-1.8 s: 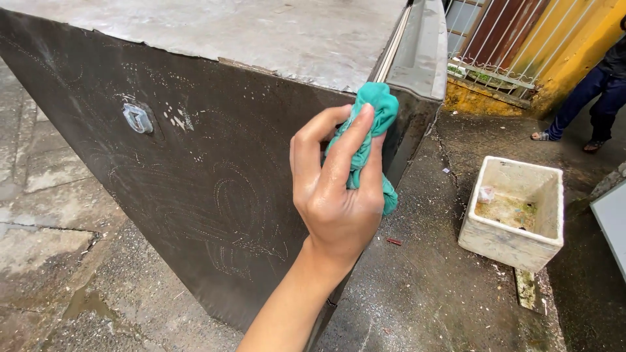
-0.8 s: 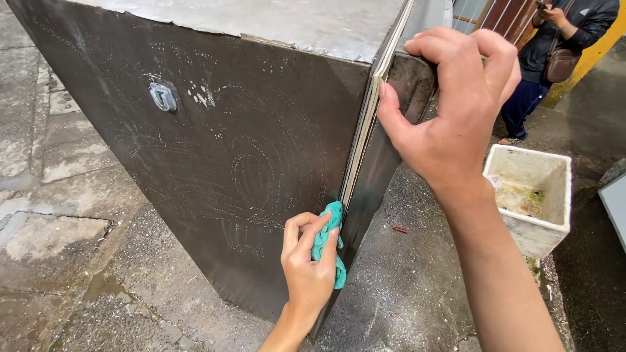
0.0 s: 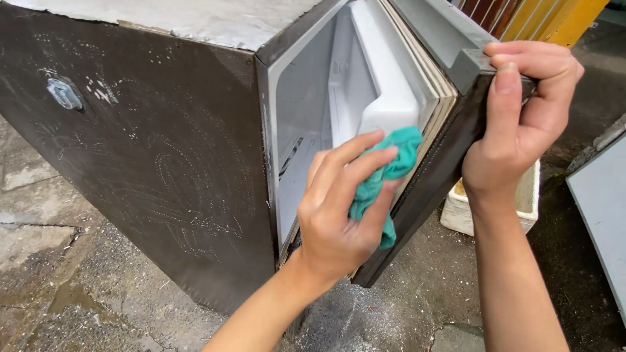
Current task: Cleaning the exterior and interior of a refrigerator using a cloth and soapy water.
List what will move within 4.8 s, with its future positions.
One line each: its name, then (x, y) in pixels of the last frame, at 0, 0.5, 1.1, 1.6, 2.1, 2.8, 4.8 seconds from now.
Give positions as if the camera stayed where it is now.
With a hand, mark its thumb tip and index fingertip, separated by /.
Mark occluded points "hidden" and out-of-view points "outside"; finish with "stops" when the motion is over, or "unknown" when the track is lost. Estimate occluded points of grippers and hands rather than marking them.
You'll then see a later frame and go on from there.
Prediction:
teal cleaning cloth: (387, 176) (414, 188) (375, 173) (383, 140) (373, 141) (339, 152) (340, 317)
upper refrigerator door with white liner: (406, 122) (415, 121) (404, 119) (409, 117) (405, 118) (391, 120) hidden
left hand: (389, 175)/(386, 153) (416, 172)/(417, 158) (384, 157)/(382, 148) (393, 120)/(390, 110) (388, 113)/(380, 109) (346, 134)/(339, 132) (346, 296)/(347, 295)
right hand: (513, 67)/(500, 68) (517, 69)/(502, 70) (491, 69)/(476, 68) (483, 67)/(467, 67) (474, 65)/(459, 65) (474, 68)/(462, 68) unknown

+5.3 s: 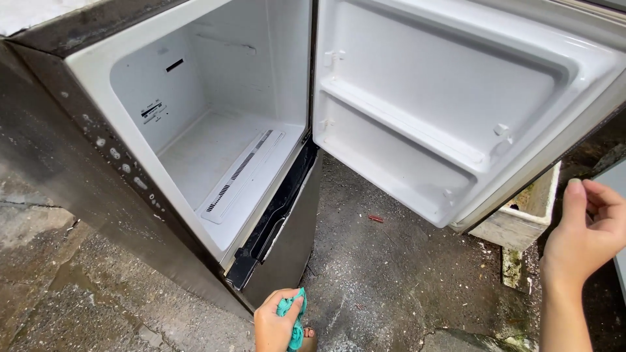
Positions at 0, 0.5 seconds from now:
teal cleaning cloth: (292, 315) (312, 253)
upper refrigerator door with white liner: (435, 108) (443, 81)
left hand: (300, 297)/(301, 296) (317, 239)/(317, 237)
right hand: (575, 183)/(586, 182) (517, 148)/(525, 154)

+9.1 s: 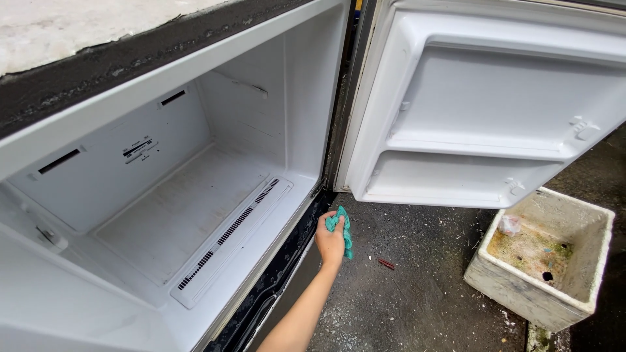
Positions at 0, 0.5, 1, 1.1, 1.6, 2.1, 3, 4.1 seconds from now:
teal cleaning cloth: (339, 229) (347, 207) (402, 211) (418, 210) (480, 224) (504, 226) (396, 237) (530, 275)
upper refrigerator door with white liner: (479, 108) (479, 108) (471, 106) (461, 104) (399, 119) (416, 119) (430, 138) (431, 145)
left hand: (342, 219)/(337, 214) (345, 200)/(341, 196) (400, 205)/(392, 200) (417, 206)/(407, 201) (474, 219)/(459, 214) (505, 216)/(495, 213) (410, 223)/(397, 220) (533, 266)/(526, 258)

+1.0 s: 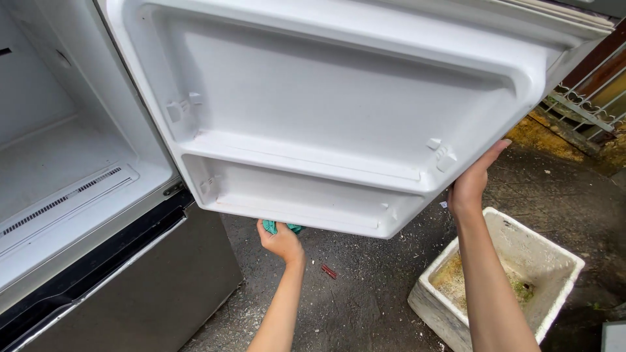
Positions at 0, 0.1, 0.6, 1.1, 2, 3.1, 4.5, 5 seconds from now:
teal cleaning cloth: (279, 227) (299, 227) (368, 247) (381, 254) (242, 260) (374, 321) (426, 311) (412, 301)
upper refrigerator door with white liner: (328, 112) (320, 110) (264, 122) (266, 125) (263, 150) (258, 159) (259, 153) (253, 148)
left hand: (279, 219)/(268, 214) (299, 222)/(287, 215) (361, 241)/(347, 234) (383, 243)/(377, 238) (265, 244)/(250, 240) (380, 311)/(375, 300) (414, 291)/(430, 280) (402, 294)/(418, 290)
right hand: (506, 136)/(468, 130) (510, 137)/(467, 130) (461, 148)/(431, 130) (469, 147)/(452, 137) (474, 210)/(462, 188) (475, 238)/(465, 203) (457, 224)/(445, 228) (449, 220)/(436, 219)

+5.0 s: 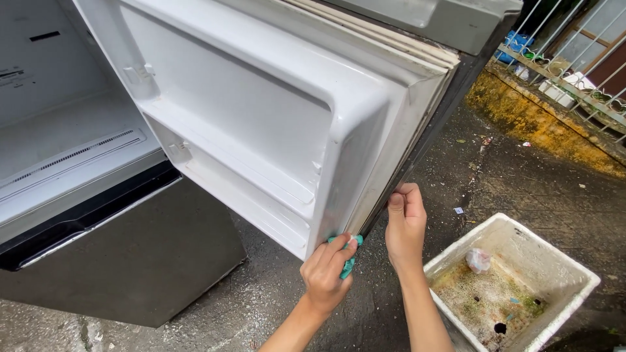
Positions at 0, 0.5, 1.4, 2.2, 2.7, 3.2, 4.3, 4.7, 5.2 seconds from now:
teal cleaning cloth: (347, 254) (347, 262) (192, 318) (173, 161) (222, 196) (301, 253) (185, 237) (168, 184) (158, 87)
upper refrigerator door with white liner: (254, 112) (261, 124) (283, 131) (276, 135) (279, 127) (257, 115) (270, 124) (263, 113) (267, 105)
left hand: (341, 248)/(354, 245) (348, 250)/(353, 250) (184, 304)/(178, 302) (173, 171)/(173, 155) (220, 205)/(224, 190) (293, 256)/(304, 245) (178, 222)/(194, 221) (170, 177)/(169, 163) (156, 99)/(148, 70)
right hand: (398, 194)/(393, 196) (391, 204)/(389, 209) (399, 206)/(394, 210) (355, 241)/(388, 224) (367, 227)/(395, 208) (370, 200)/(389, 183) (366, 213)/(389, 199) (384, 216)/(395, 201) (392, 208)/(398, 194)

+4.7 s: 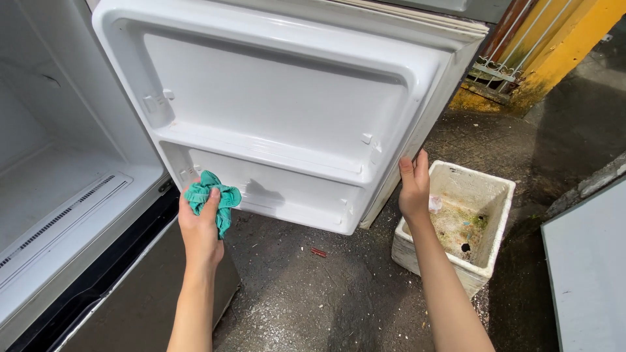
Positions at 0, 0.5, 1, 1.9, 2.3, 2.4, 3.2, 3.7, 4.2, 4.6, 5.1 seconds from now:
teal cleaning cloth: (213, 199) (185, 108) (243, 142) (191, 128) (246, 153) (280, 161) (223, 200) (325, 226) (266, 207) (205, 190) (184, 217)
upper refrigerator door with white liner: (274, 112) (270, 106) (280, 107) (299, 111) (304, 117) (303, 115) (291, 126) (293, 122) (295, 121) (295, 120) (301, 124)
left hand: (217, 190)/(205, 181) (181, 120)/(177, 91) (256, 155)/(258, 129) (189, 140)/(190, 120) (257, 170)/(258, 150) (286, 179)/(291, 160) (234, 212)/(233, 193) (333, 242)/(339, 226) (265, 220)/(273, 199) (203, 203)/(204, 181) (181, 206)/(179, 210)
right hand: (407, 161)/(406, 150) (406, 155)/(403, 145) (400, 150)/(396, 139) (401, 154)/(400, 166) (401, 165)/(402, 158) (401, 164)/(401, 157) (407, 172)/(406, 163) (404, 168)/(408, 153) (404, 166)/(408, 150) (403, 168)/(404, 157) (407, 177)/(407, 173)

